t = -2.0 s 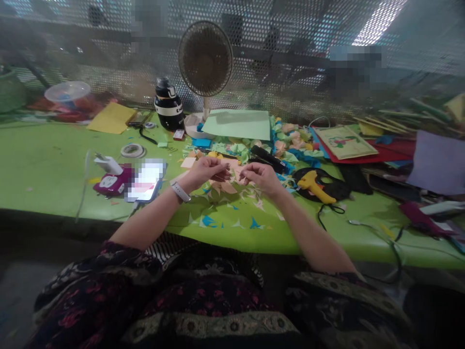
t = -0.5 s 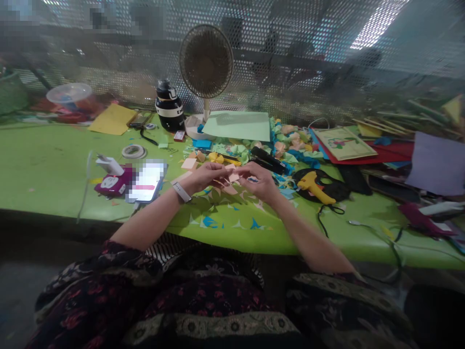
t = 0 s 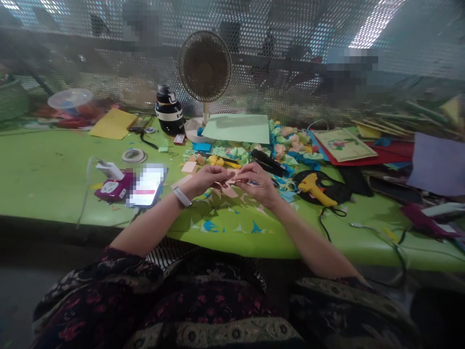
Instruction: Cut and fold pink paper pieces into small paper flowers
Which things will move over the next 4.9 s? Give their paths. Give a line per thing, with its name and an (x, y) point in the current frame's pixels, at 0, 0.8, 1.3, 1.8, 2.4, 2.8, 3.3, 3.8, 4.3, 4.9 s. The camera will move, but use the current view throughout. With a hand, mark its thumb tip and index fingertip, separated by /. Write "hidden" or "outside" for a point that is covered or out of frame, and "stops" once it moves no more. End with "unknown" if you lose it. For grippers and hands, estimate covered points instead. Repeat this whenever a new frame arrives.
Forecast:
small pink paper piece: (232, 178) (238, 175) (236, 175) (238, 175) (237, 176) (235, 176) (237, 177) (234, 179) (241, 178) (228, 167)
left hand: (235, 174)/(228, 180) (238, 178)/(239, 180) (238, 179)/(238, 182) (238, 178)/(237, 182) (238, 181)/(237, 185) (239, 181)/(235, 188) (239, 178)/(233, 182) (241, 184)/(235, 188) (240, 179)/(234, 182) (233, 166)/(230, 172)
right hand: (234, 182)/(232, 182) (238, 171)/(242, 174) (237, 173)/(240, 176) (237, 172)/(241, 175) (237, 171)/(243, 180) (236, 174)/(242, 182) (236, 174)/(242, 183) (235, 173)/(242, 183) (245, 171)/(249, 182) (268, 186)/(273, 188)

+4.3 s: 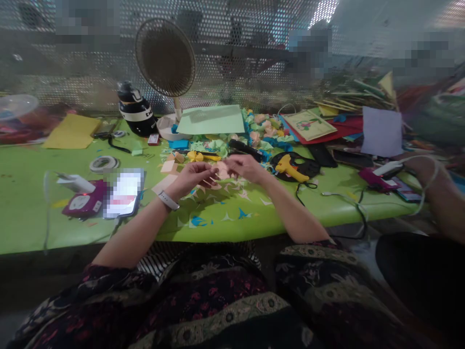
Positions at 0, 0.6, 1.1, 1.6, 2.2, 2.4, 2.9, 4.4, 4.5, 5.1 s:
small pink paper piece: (221, 170) (207, 160) (204, 155) (199, 151) (201, 153) stops
black-handled scissors: hidden (254, 166) (240, 156) (219, 168) (218, 167) (219, 168) stops
left hand: (219, 171)/(215, 175) (211, 159)/(210, 165) (207, 154)/(206, 161) (202, 149)/(200, 157) (205, 152)/(202, 160) stops
right hand: (223, 162)/(229, 172) (249, 173)/(254, 175) (238, 163)/(245, 158) (212, 178)/(222, 174) (212, 177)/(221, 175) (212, 177)/(222, 175) (212, 174)/(222, 175) stops

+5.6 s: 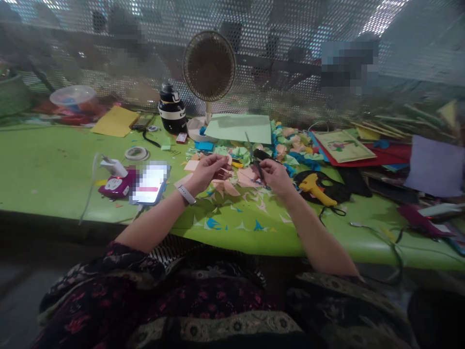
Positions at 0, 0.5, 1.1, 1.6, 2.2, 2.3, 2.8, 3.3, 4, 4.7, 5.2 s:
small pink paper piece: (228, 160) (230, 165) (230, 165) (241, 169) (243, 171) (243, 171) (238, 174) (244, 169) hidden hidden hidden
folded pink paper petal: (230, 189) (230, 189) (230, 189) (230, 189) (230, 189) (232, 191) (229, 168) (242, 176) (244, 172) (242, 175) (243, 176)
black-handled scissors: (256, 165) (270, 163) hidden hidden hidden hidden hidden hidden hidden hidden hidden
left hand: (230, 157)/(225, 163) (225, 159)/(228, 164) (233, 170)/(229, 166) (239, 176)/(237, 169) (231, 190)/(228, 184) (232, 188)/(229, 183) (233, 163)/(224, 165) (244, 179)/(240, 180) (246, 176)/(242, 178) (243, 168)/(239, 179) (242, 170)/(239, 178)
right hand: (248, 169)/(256, 172) (269, 166)/(276, 168) (279, 158)/(280, 161) (240, 169)/(242, 173) (240, 174)/(245, 172) (241, 173)/(246, 173) (238, 175)/(242, 177) (243, 170)/(248, 173) (243, 171)/(247, 174) stops

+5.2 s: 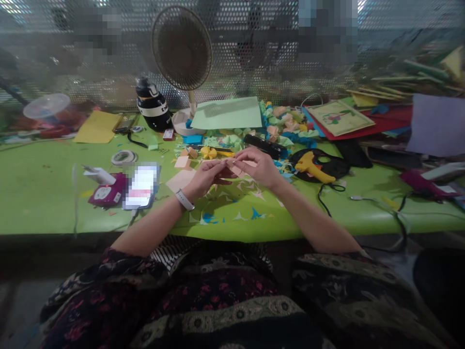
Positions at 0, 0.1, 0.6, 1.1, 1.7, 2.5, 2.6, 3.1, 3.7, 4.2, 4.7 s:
folded pink paper petal: (232, 166) (233, 166) (232, 166) (230, 163) (230, 165) (231, 167) (231, 166) (230, 164) (232, 165) (212, 140) (219, 152)
left hand: (231, 160)/(230, 169) (229, 161)/(230, 168) (234, 164)/(229, 171) (231, 161)/(228, 167) (230, 162)/(226, 169) (230, 162)/(230, 168) (229, 162)/(230, 168) (229, 164)/(229, 168) (231, 169)/(226, 172) (209, 144)/(208, 147) (216, 155)/(214, 158)
right hand: (232, 162)/(236, 165) (232, 163)/(235, 165) (231, 164)/(234, 162) (230, 165)/(237, 169) (231, 167)/(238, 170) (231, 167)/(237, 169) (231, 167)/(237, 169) (231, 167)/(236, 170) (231, 170)/(240, 174) (252, 148)/(259, 147) (289, 138)/(295, 140)

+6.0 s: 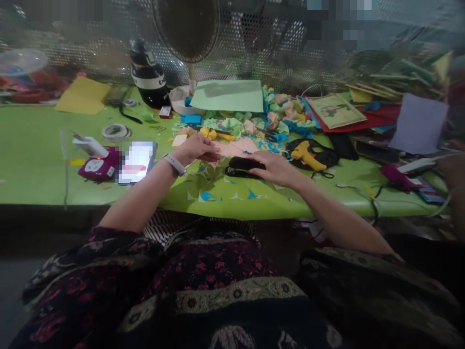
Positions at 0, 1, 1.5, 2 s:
folded pink paper petal: (224, 150) (228, 170) hidden hidden
left hand: (222, 152)/(218, 152) (230, 168)/(224, 168) stops

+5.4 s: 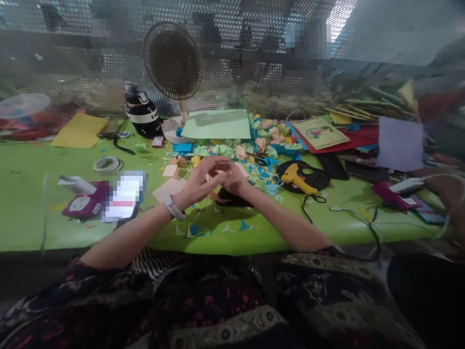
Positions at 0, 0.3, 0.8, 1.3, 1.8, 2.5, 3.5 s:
folded pink paper petal: hidden (222, 198) (224, 193) (218, 172) (216, 169) (216, 173) (212, 177)
black stapler: (235, 198) (241, 195) (243, 183) (252, 147) (258, 148) stops
left hand: (227, 172)/(231, 162) (216, 190)/(216, 189) (221, 195)/(220, 186) (220, 177)/(214, 177) (214, 169)/(211, 174) (214, 170)/(209, 178) (217, 185)/(215, 183)
right hand: (209, 170)/(207, 167) (230, 200)/(229, 192) (234, 185)/(231, 182) (253, 150)/(251, 139) (224, 173)/(218, 167) (219, 178)/(222, 172) (217, 181)/(214, 174)

